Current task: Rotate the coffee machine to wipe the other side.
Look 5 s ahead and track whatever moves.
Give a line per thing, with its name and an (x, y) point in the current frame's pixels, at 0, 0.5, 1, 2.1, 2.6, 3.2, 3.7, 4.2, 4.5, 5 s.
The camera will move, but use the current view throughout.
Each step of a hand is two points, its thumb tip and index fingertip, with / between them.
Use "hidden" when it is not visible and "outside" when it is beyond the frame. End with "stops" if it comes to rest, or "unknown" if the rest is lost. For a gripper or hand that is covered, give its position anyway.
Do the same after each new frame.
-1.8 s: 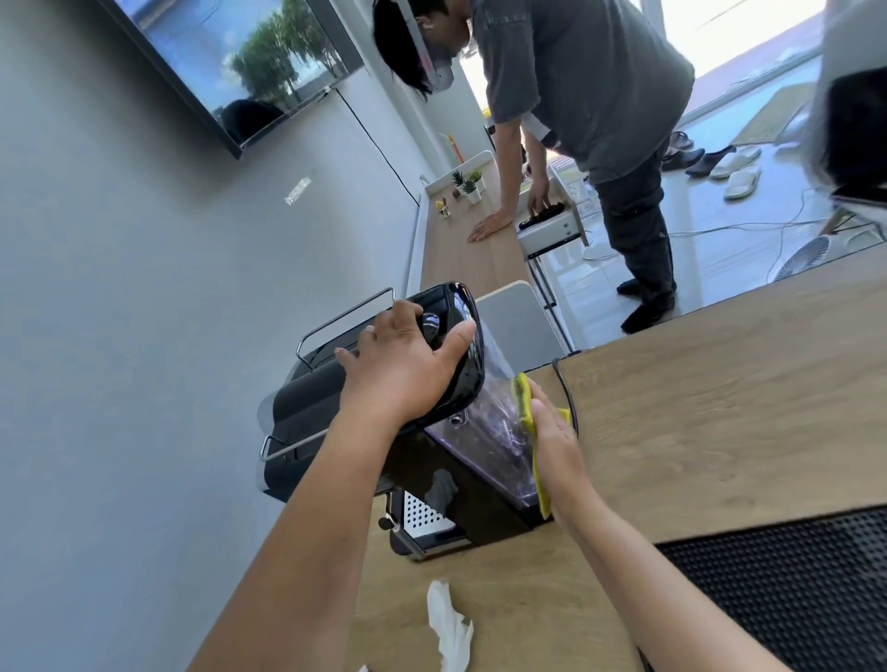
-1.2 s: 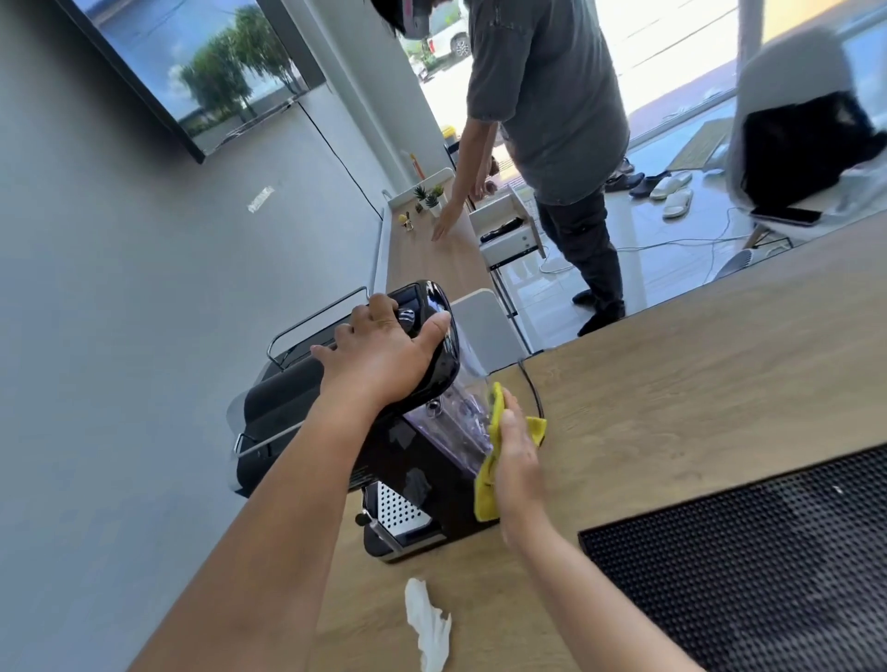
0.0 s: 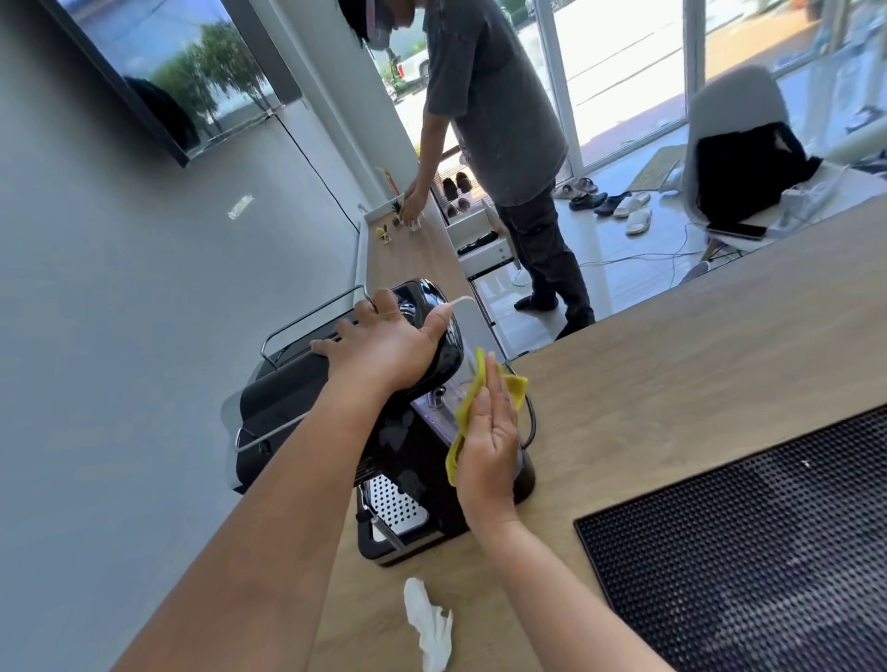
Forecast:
black espresso machine: (381, 427) (382, 428) (384, 429) (383, 426) (378, 427) (385, 425) (390, 413) (403, 398) stops
yellow cloth: (478, 405) (490, 433) (480, 412) (494, 410) (495, 423) (523, 453) (502, 398) (483, 371) (451, 305) (486, 380)
right hand: (486, 393)/(491, 357) (497, 411)/(502, 376) (483, 398)/(489, 361) (506, 397)/(489, 371) (486, 433)/(507, 394) (527, 448)/(520, 421) (505, 393)/(492, 373) (485, 359)/(467, 356) (449, 296)/(429, 287) (494, 374)/(473, 383)

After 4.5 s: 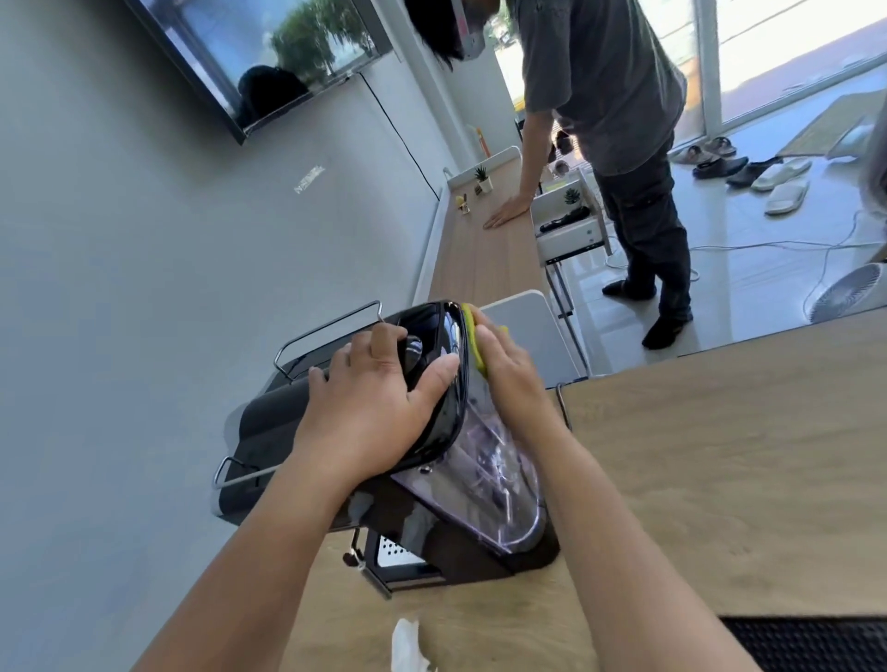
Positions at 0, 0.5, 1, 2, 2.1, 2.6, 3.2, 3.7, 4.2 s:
black espresso machine: (395, 450) (396, 457) (386, 458) (365, 473) (370, 472) (364, 479) (350, 478) (359, 472) (357, 474)
yellow cloth: (478, 337) (521, 416) (491, 366) (464, 487) (467, 441) (417, 541) (402, 462) (472, 499) (488, 520)
left hand: (449, 357)/(405, 337) (449, 354)/(405, 340) (451, 352)/(402, 338) (439, 342)/(395, 321) (418, 352)/(399, 322) (407, 383)/(400, 326) (372, 378)/(390, 330) (361, 370)/(388, 332) (363, 381)/(383, 330)
right hand: (475, 328)/(456, 311) (530, 412)/(506, 415) (498, 365)/(474, 352) (468, 467)/(483, 415) (468, 434)/(474, 377) (379, 540)/(451, 501) (394, 510)/(328, 483) (476, 538)/(412, 514) (506, 561)/(455, 548)

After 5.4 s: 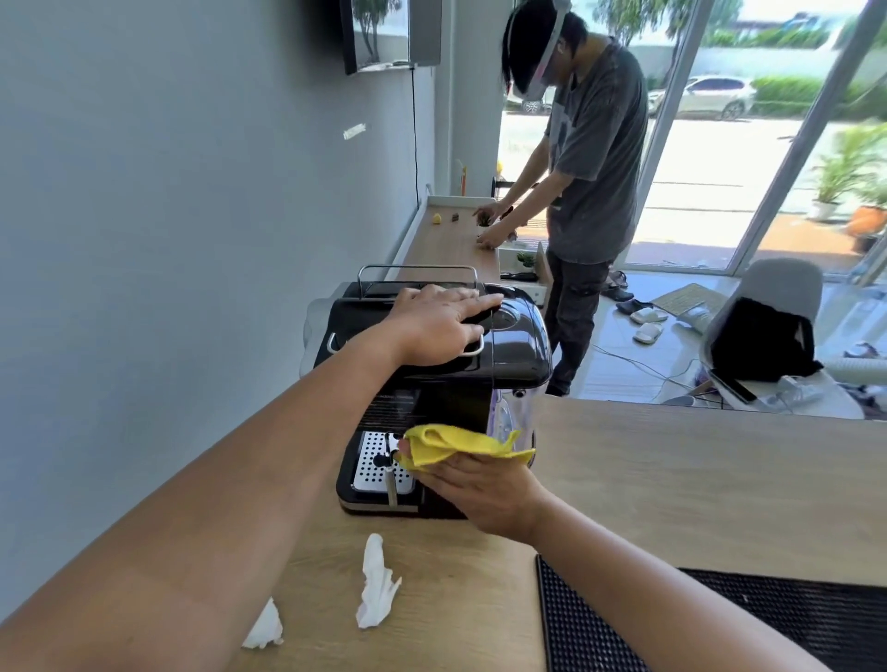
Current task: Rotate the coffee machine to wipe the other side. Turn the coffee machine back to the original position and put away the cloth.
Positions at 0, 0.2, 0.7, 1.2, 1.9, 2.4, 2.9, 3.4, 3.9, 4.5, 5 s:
black espresso machine: (432, 388) (432, 389) (431, 395) (429, 392) (417, 404) (417, 421) (412, 423) (410, 423) (401, 415) (413, 388) (419, 385)
yellow cloth: (460, 445) (480, 499) (472, 448) (481, 427) (494, 498) (565, 613) (569, 613) (572, 613) (579, 599) stops
left hand: (479, 321)/(500, 290) (478, 321)/(501, 291) (477, 323)/(500, 291) (477, 321)/(500, 291) (471, 321)/(485, 292) (466, 342)/(463, 335) (461, 354)/(461, 343) (462, 361)/(465, 342) (429, 261)/(439, 256) (424, 257)/(424, 266) (425, 261)/(424, 271)
right hand: (459, 486)/(418, 462) (543, 559)/(506, 544) (475, 495)/(433, 470) (472, 472)/(423, 447) (491, 572)/(441, 542) (557, 579)/(555, 564) (609, 593)/(600, 603) (615, 587)/(624, 565) (467, 403)/(455, 408) (445, 352)/(421, 343) (473, 327)/(447, 319)

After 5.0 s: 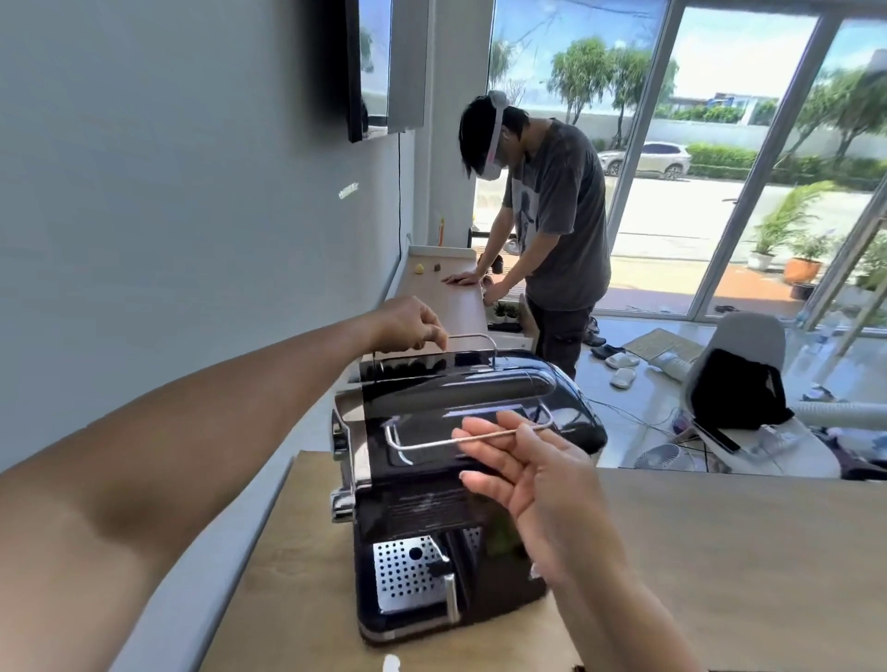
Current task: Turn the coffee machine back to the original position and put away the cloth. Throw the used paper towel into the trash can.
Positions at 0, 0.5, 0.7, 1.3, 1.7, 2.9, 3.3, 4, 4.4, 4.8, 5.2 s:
black espresso machine: (450, 485) (453, 470) (459, 471) (470, 472) stops
long crumpled paper towel: (391, 664) (391, 664) (391, 664) (391, 664) (391, 664) (391, 664) (391, 664) (387, 657) outside outside outside
left hand: (445, 338)/(443, 348) (406, 346)/(404, 354) (404, 355)/(404, 364) (408, 364)/(407, 379) (406, 367)/(411, 376) (371, 472)/(363, 485) outside outside outside outside outside
right hand: (519, 426)/(488, 416) (558, 369)/(538, 367) (550, 363)/(540, 360) (552, 365)/(543, 362) (562, 367)/(554, 379) (623, 538)/(596, 520) outside outside outside outside outside

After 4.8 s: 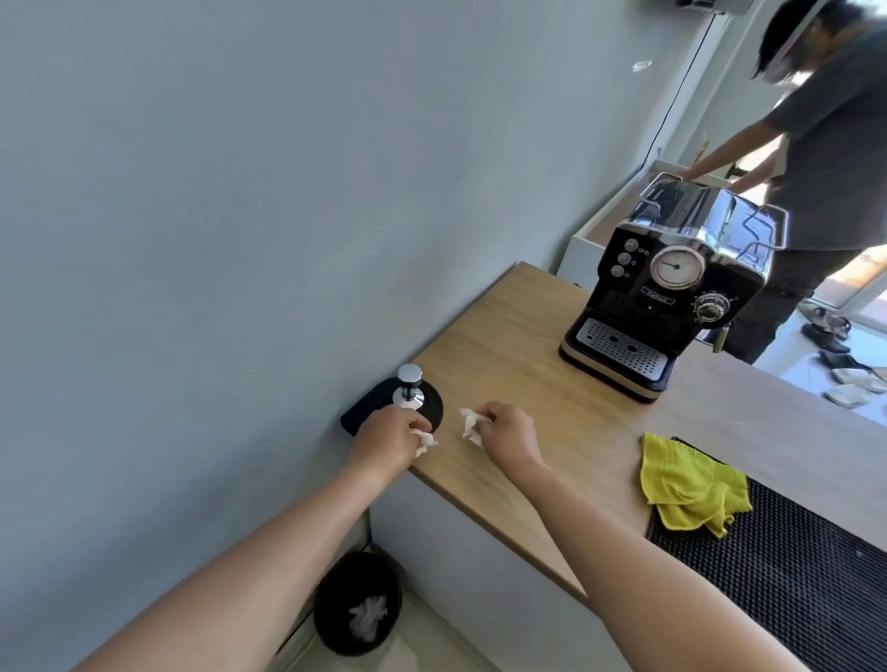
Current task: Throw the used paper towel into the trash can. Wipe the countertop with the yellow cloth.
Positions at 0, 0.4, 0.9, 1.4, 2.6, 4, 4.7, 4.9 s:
yellow cloth: (693, 486) (693, 486) (693, 486) (693, 486) (693, 486) (554, 467) (542, 424) (518, 476)
long crumpled paper towel: (471, 420) (368, 532) (378, 594) (367, 598) hidden hidden hidden hidden
small crumpled paper towel: (423, 441) (339, 528) (330, 615) (339, 582) hidden hidden hidden hidden
wide crumpled paper towel: (473, 434) (366, 544) (372, 604) (350, 605) hidden hidden hidden hidden
left hand: (419, 434)/(429, 431) (338, 522)/(344, 514) (327, 615)/(331, 602) (334, 615)/(338, 599) (506, 454)/(510, 445) (505, 390)/(510, 369) (504, 391)/(510, 368) (494, 387)/(508, 370)
right hand: (484, 423)/(471, 417) (370, 529)/(360, 533) (385, 592)/(377, 588) (379, 597)/(370, 590) (625, 499)/(623, 480) (554, 483)/(556, 453) (531, 436)/(550, 405) (524, 501)/(525, 458)

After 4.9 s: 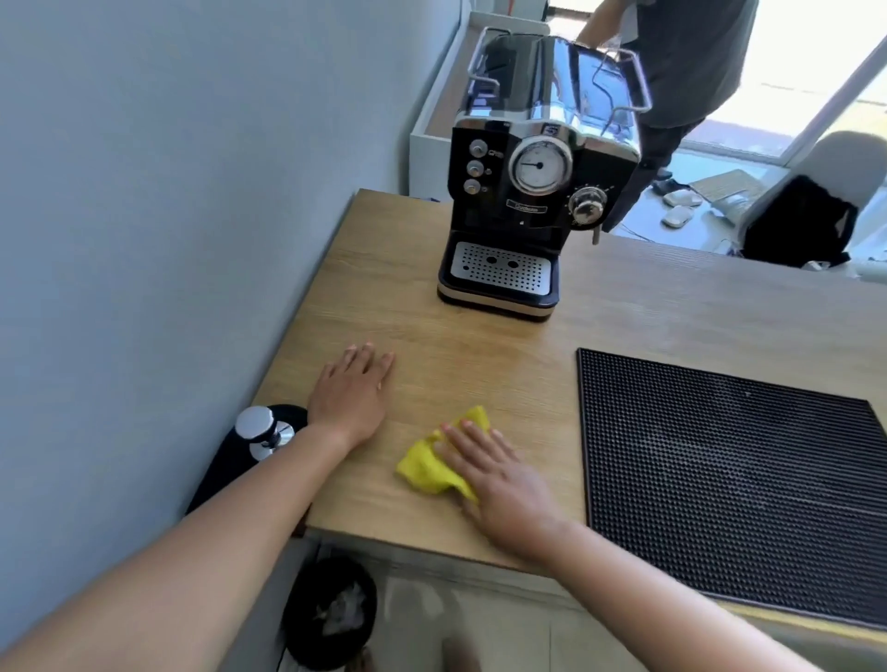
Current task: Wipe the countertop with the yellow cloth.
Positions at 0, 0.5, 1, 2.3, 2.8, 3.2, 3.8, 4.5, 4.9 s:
yellow cloth: (439, 457) (389, 494) (413, 520) (447, 334) (364, 293) (340, 304) (425, 339) (382, 455) (486, 391)
left hand: (378, 374)/(387, 344) (344, 400)/(348, 353) (362, 378)/(359, 347) (353, 397)/(345, 371) (360, 389)/(342, 379) (359, 396)/(343, 377) (352, 396)/(341, 366) (355, 391)/(345, 365) (361, 397)/(347, 369)
right hand: (454, 496)/(441, 443) (399, 535)/(379, 487) (425, 562)/(402, 506) (446, 355)/(448, 323) (368, 309)/(367, 283) (357, 324)/(338, 297) (423, 363)/(423, 330) (376, 489)/(365, 438) (468, 412)/(477, 373)

